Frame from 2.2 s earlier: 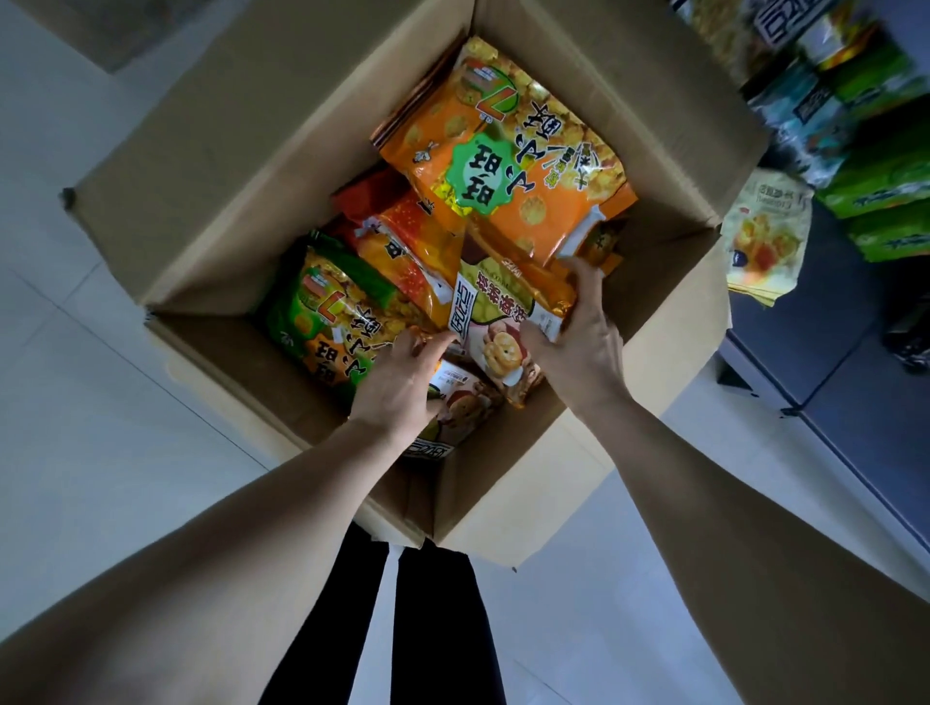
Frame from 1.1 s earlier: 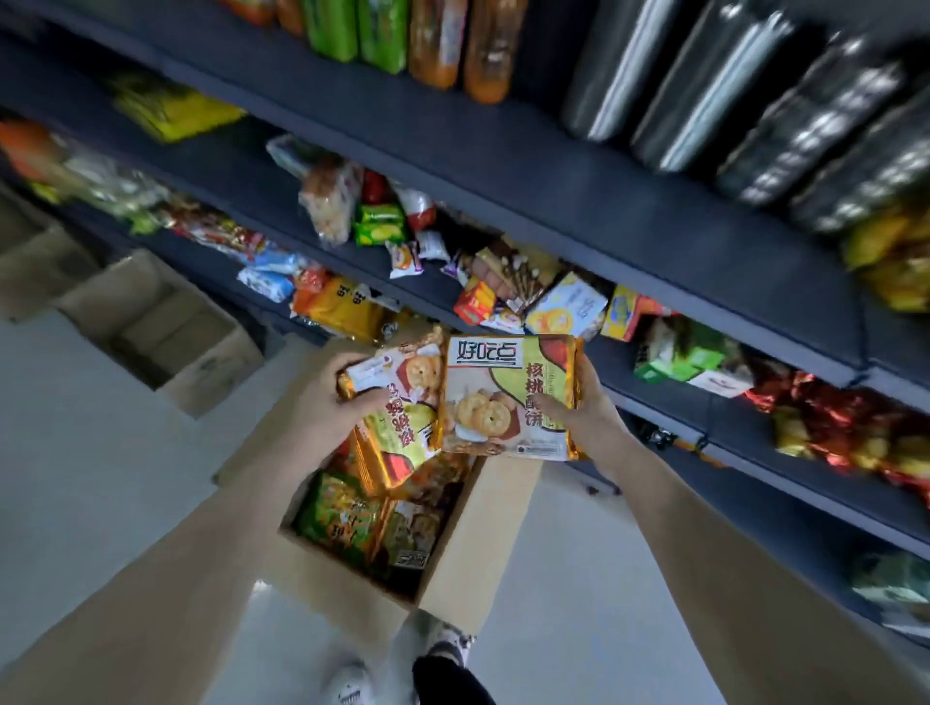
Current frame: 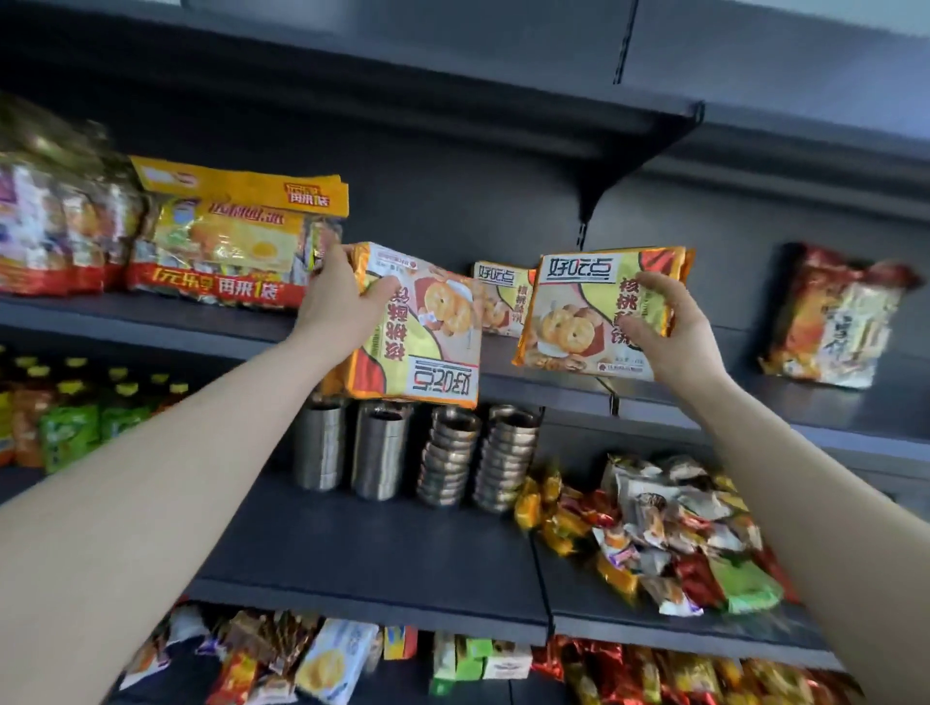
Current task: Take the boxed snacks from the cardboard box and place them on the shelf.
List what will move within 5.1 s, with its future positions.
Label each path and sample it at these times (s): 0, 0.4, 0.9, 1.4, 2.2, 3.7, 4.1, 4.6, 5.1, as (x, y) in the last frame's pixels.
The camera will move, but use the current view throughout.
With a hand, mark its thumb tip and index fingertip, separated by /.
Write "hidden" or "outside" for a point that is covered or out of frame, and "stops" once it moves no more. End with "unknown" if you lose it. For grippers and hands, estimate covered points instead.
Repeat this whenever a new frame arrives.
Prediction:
walnut biscuit pack: (599, 310) (546, 295) (521, 305) (563, 308) (563, 308) hidden hidden hidden hidden
walnut biscuit pack: (414, 327) (452, 297) (448, 302) (479, 300) (517, 290) (491, 285) stops
left hand: (392, 275)/(354, 257) (426, 253)/(410, 253) (426, 256)/(415, 255) (464, 249)/(451, 238) (491, 297)/(479, 261) (372, 339)/(365, 312) (212, 532)/(210, 507) outside outside
right hand: (622, 318)/(635, 277) (568, 297)/(559, 269) (550, 315)/(536, 287) (485, 268)/(483, 273) (516, 273)/(508, 223) (499, 330)/(510, 303) (361, 521)/(368, 490) outside outside

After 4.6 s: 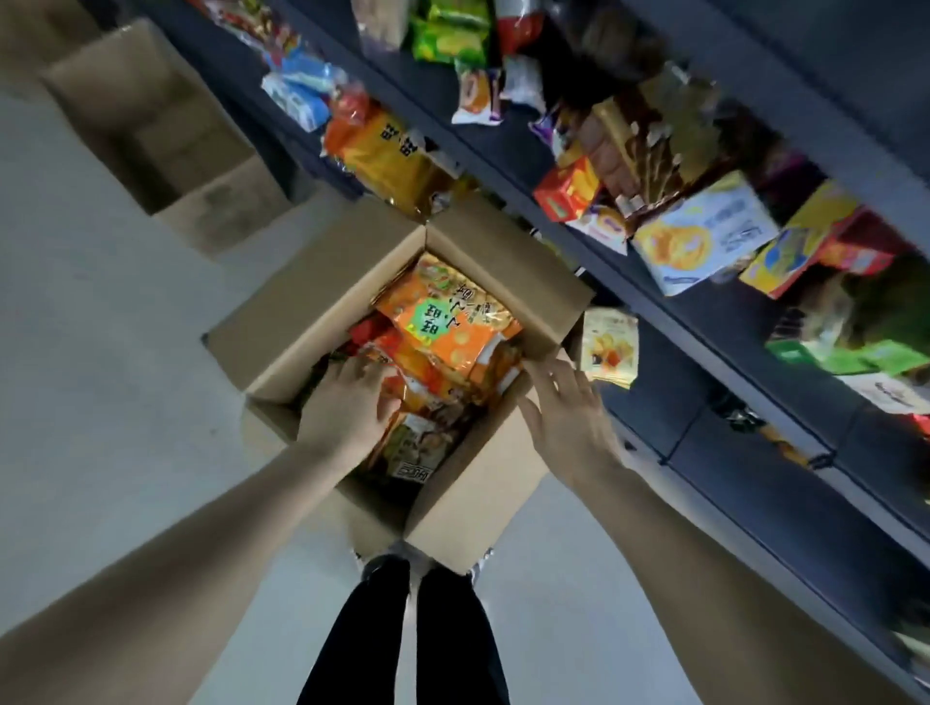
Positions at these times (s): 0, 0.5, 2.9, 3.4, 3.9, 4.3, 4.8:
walnut biscuit pack: (417, 446) (417, 446) outside hidden hidden hidden hidden
green snack bag: (344, 398) (344, 398) (172, 160) hidden hidden hidden hidden
left hand: (399, 398)/(391, 373) (364, 441)/(365, 425) unknown
right hand: (525, 399)/(531, 370) (421, 424)/(413, 390) unknown

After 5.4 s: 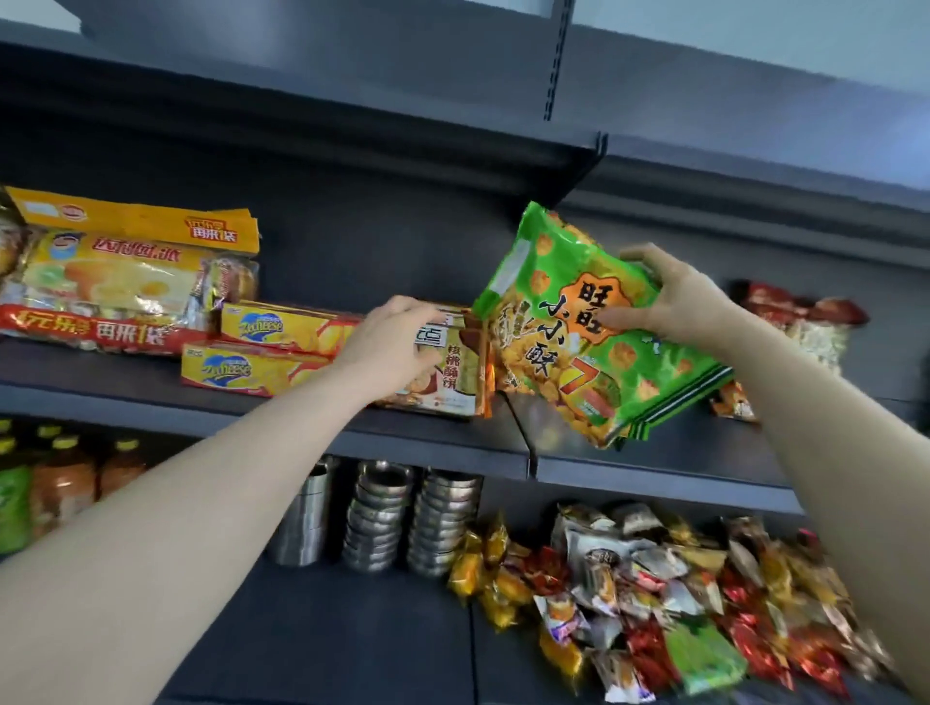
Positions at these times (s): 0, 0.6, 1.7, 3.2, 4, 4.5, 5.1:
green snack bag: (596, 327) (569, 364) stops
left hand: (443, 353)/(444, 312) (497, 388)/(488, 326) (396, 389)/(387, 357) outside outside outside outside
right hand: (595, 325)/(609, 267) (568, 359)/(565, 310) (468, 353)/(473, 336) outside outside outside outside

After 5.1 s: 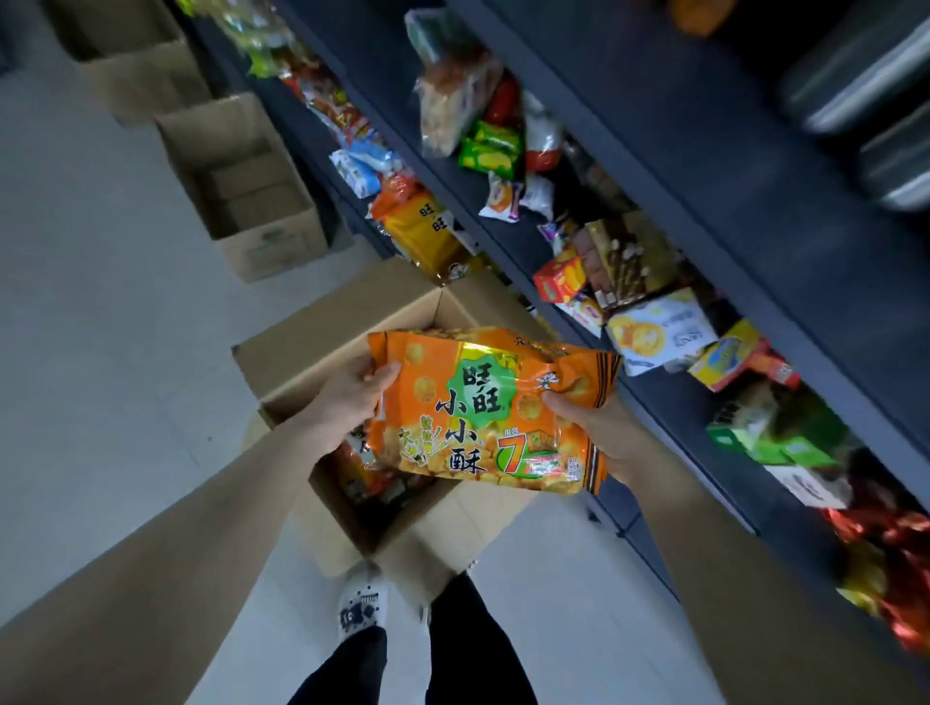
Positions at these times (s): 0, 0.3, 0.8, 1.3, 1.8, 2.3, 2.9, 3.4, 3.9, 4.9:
orange snack bag: (490, 408) (697, 448) hidden hidden hidden hidden hidden hidden hidden hidden
left hand: (400, 359)/(401, 359) (551, 323)/(563, 329) unknown
right hand: (540, 403)/(548, 382) (832, 449)/outside unknown

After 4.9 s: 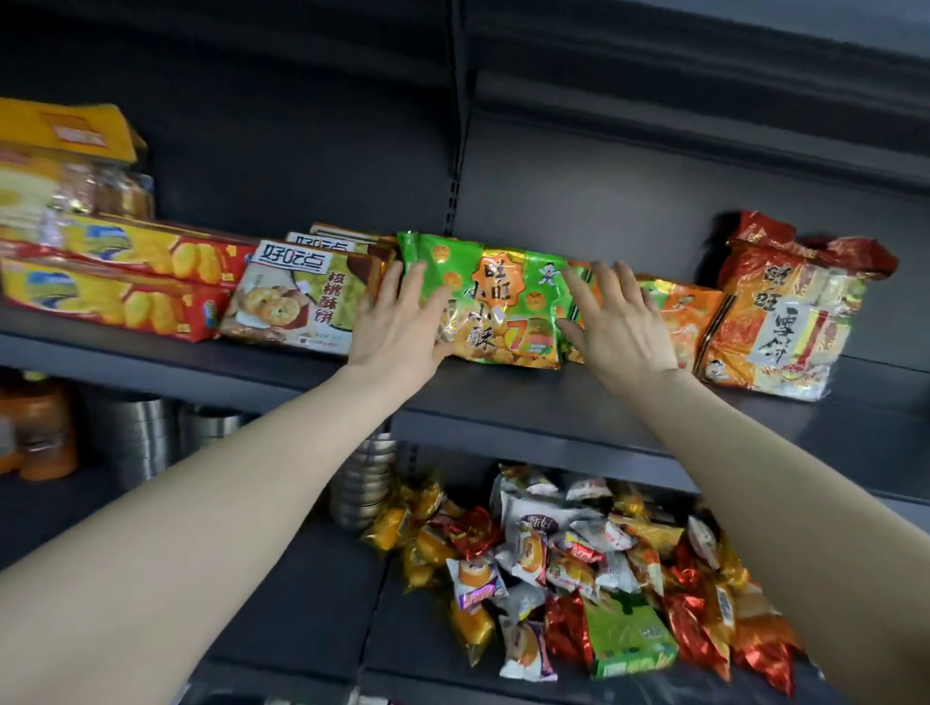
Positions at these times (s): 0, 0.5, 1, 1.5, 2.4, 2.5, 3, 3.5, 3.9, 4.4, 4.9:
left hand: (451, 343)/(444, 281) outside outside outside outside outside outside outside outside outside outside
right hand: (561, 320)/(573, 272) (143, 432)/(164, 377) outside outside outside outside outside outside outside outside outside

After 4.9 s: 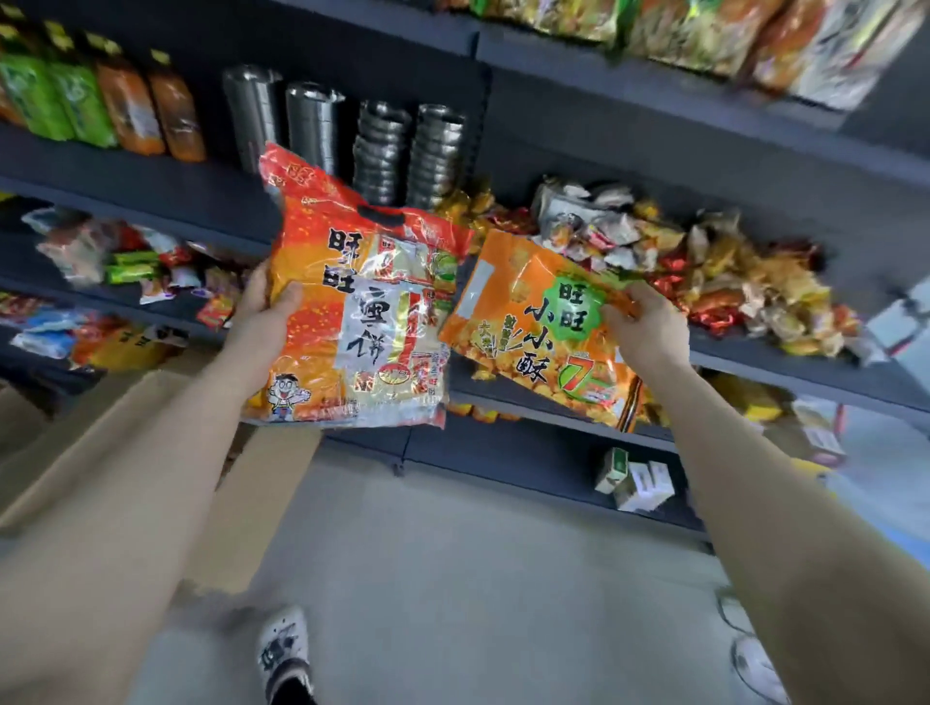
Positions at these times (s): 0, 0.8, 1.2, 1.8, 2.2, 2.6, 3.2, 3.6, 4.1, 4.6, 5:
orange snack bag: (549, 329) outside outside (733, 13) (748, 26) (728, 20) (697, 12) stops
red-orange snow rice cracker bag: (360, 298) outside outside outside outside outside outside outside outside outside outside
left hand: (298, 280)/(283, 255) outside unknown
right hand: (607, 303)/(620, 289) outside outside outside outside outside outside outside outside outside outside

